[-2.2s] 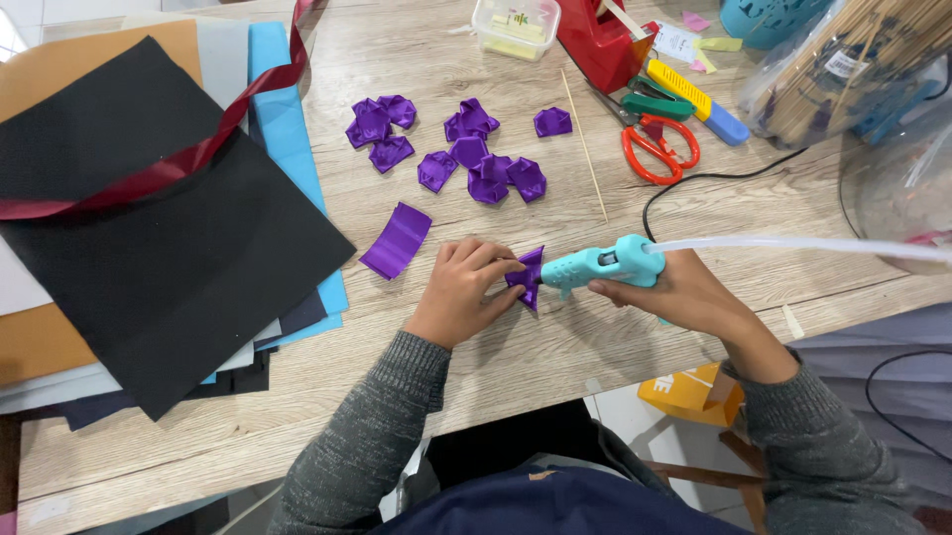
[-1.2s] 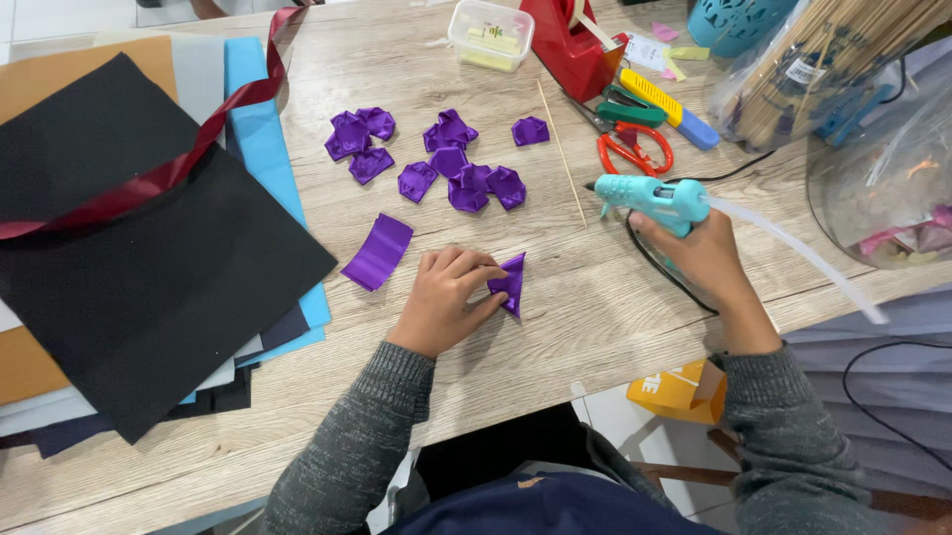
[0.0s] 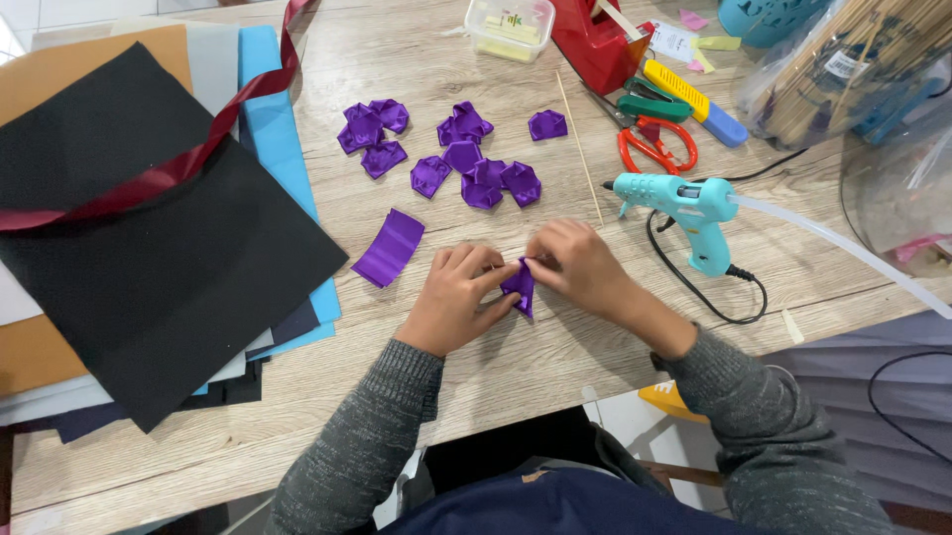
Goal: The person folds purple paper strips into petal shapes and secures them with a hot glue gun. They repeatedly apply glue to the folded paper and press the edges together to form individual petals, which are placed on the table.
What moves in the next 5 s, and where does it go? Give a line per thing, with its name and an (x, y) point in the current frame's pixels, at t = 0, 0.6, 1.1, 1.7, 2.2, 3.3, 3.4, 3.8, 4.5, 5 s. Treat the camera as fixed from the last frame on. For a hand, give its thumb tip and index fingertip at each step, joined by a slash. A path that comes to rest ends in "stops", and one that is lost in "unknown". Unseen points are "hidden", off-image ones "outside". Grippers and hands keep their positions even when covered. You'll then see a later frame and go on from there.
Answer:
folded purple ribbon petal: (519, 287) (519, 288) (519, 291) (518, 282) (518, 280) (507, 244) (507, 244) (507, 238) (509, 240) (513, 246)
left hand: (519, 295)/(516, 271) (519, 298)/(514, 272) (517, 297)/(515, 264) (519, 296)/(519, 273) (516, 296)/(520, 270) (493, 266)/(475, 209) (494, 264)/(476, 208) (497, 258)/(474, 207) (498, 261)/(476, 222) (505, 261)/(483, 252)
right hand: (526, 263)/(532, 256) (532, 274)/(526, 274) (535, 274)/(526, 276) (530, 323)/(526, 318) (524, 294)/(526, 290) (529, 256)/(526, 237) (523, 255)/(517, 232) (516, 250)/(513, 234) (518, 256)/(516, 244) (521, 261)/(519, 256)

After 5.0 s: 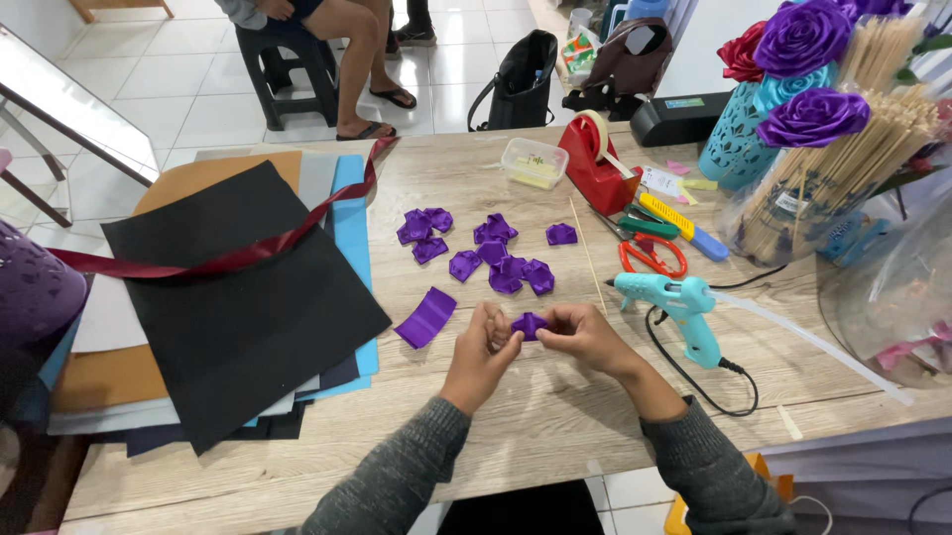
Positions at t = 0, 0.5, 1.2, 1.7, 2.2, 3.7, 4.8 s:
turquoise hot glue gun: (677, 302) (677, 302) (677, 302) (677, 302) (668, 302) (621, 347) (676, 291)
folded purple ribbon petal: (528, 325) (535, 270) (555, 265) (572, 261) stops
purple ribbon piece: (425, 317) (439, 303) (462, 304) (534, 366) (540, 352) (539, 345) (544, 344)
left hand: (520, 333)/(503, 325) (436, 316)/(430, 294) (452, 306)/(454, 291) (528, 362)/(531, 341) stops
right hand: (534, 337)/(533, 333) (521, 253)/(527, 249) (545, 247)/(527, 216) (626, 382)/(619, 377) (644, 317)/(650, 312) (615, 372)/(624, 370) (657, 312)/(677, 307)

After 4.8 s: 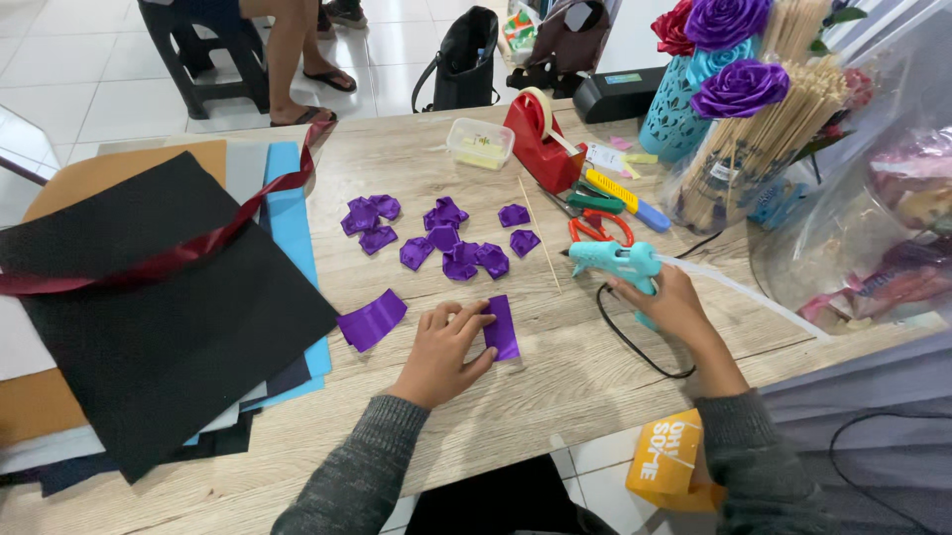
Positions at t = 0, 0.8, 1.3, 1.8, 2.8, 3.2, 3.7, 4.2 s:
left hand: (492, 349)/(492, 321) (492, 353)/(479, 306) (494, 353)/(485, 309) (494, 350)/(491, 315) (492, 335)/(484, 320) (480, 320)/(481, 320) (468, 327)/(476, 305) (506, 348)/(497, 318)
right hand: (606, 286)/(625, 280) (505, 318)/(499, 309) (507, 316)/(500, 316) (521, 347)/(506, 331) (501, 342)/(506, 328) (501, 347)/(509, 314) (508, 312)/(496, 308) (636, 341)/(668, 339)

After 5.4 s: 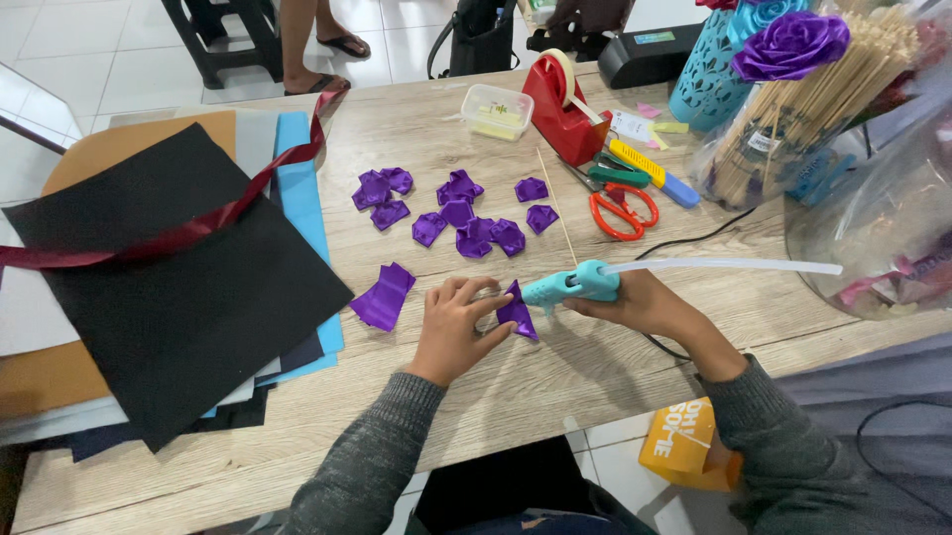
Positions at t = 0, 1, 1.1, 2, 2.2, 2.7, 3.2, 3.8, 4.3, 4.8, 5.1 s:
turquoise hot glue gun: (579, 285) (590, 286) (592, 290) (645, 247) stops
right hand: (572, 314)/(582, 303) (581, 309)/(592, 312) (578, 317)/(593, 322) (617, 283)/(653, 254) (629, 330)/(632, 332) (508, 291)/(509, 284) (507, 290)/(507, 281) (513, 300)/(510, 296) (518, 301)/(512, 307) (524, 348)/(520, 335) (520, 343)/(518, 332)

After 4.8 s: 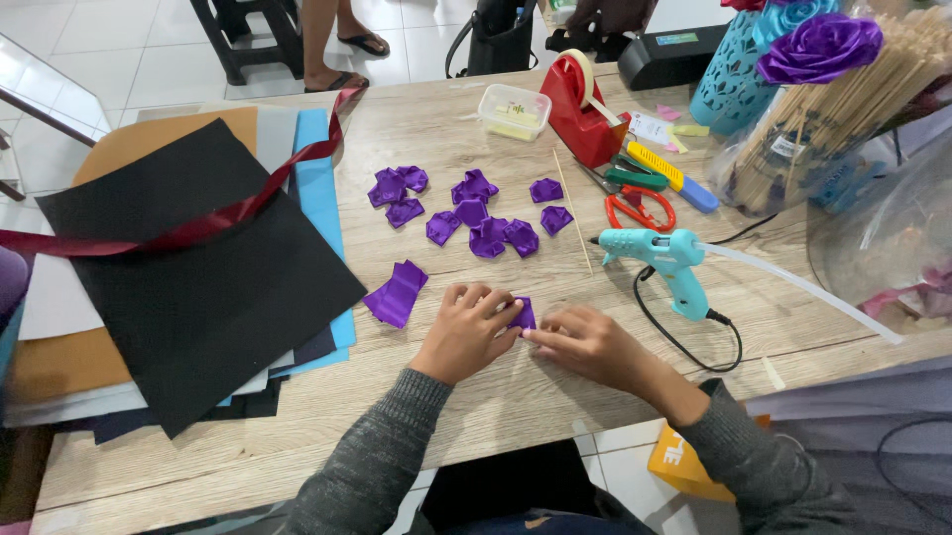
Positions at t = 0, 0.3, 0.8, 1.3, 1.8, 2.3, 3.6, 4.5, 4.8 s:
purple ribbon piece: (522, 314) (522, 315) (520, 313) (518, 314) (503, 271) (500, 273) (523, 239) (491, 228) (504, 230)
purple ribbon piece: (396, 294) (396, 294) (396, 294) (396, 294) (396, 294) (396, 294) (396, 294) (411, 289) (441, 287)
left hand: (517, 330)/(519, 309) (519, 329)/(520, 309) (517, 331)/(518, 305) (521, 337)/(512, 286) (490, 287)/(470, 249) (489, 288)/(460, 248) (452, 265)/(441, 250) (408, 284)/(407, 271) (432, 284)/(415, 247)
right hand: (535, 350)/(530, 337) (531, 345)/(529, 334) (528, 326)/(529, 291) (529, 324)/(524, 302) (514, 282)/(514, 275) (511, 286)/(510, 281) (524, 252)/(532, 233) (510, 216)/(476, 201) (522, 210)/(491, 172)

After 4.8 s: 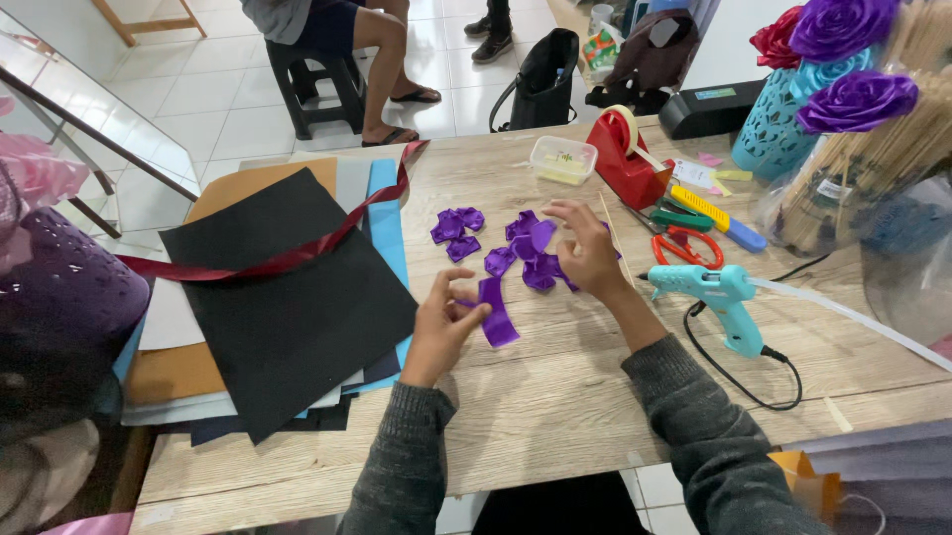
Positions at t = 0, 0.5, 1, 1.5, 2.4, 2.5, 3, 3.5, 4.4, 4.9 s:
turquoise hot glue gun: (714, 291) (714, 291) (714, 291) (714, 291) (656, 304) (642, 301) (623, 295) (623, 294) (641, 330) (719, 295)
purple ribbon piece: (553, 262) (583, 263) stops
purple ribbon piece: (495, 312) (560, 360) (563, 319) (567, 341) (557, 334) stops
left hand: (487, 309)/(472, 276) (555, 350)/(551, 315) (553, 341)/(557, 336) (554, 332)/(555, 324) (551, 340)/(555, 326) (551, 340)/(556, 326) (551, 346)/(555, 327) stops
right hand: (569, 245)/(541, 210) (557, 270)/(546, 214) (608, 296)/(605, 281) (707, 335)/(736, 293) (639, 323)/(646, 333) (629, 322)/(636, 334) (609, 313)/(640, 319) (607, 313)/(635, 326) (633, 356)/(644, 358) (689, 311)/(713, 322)

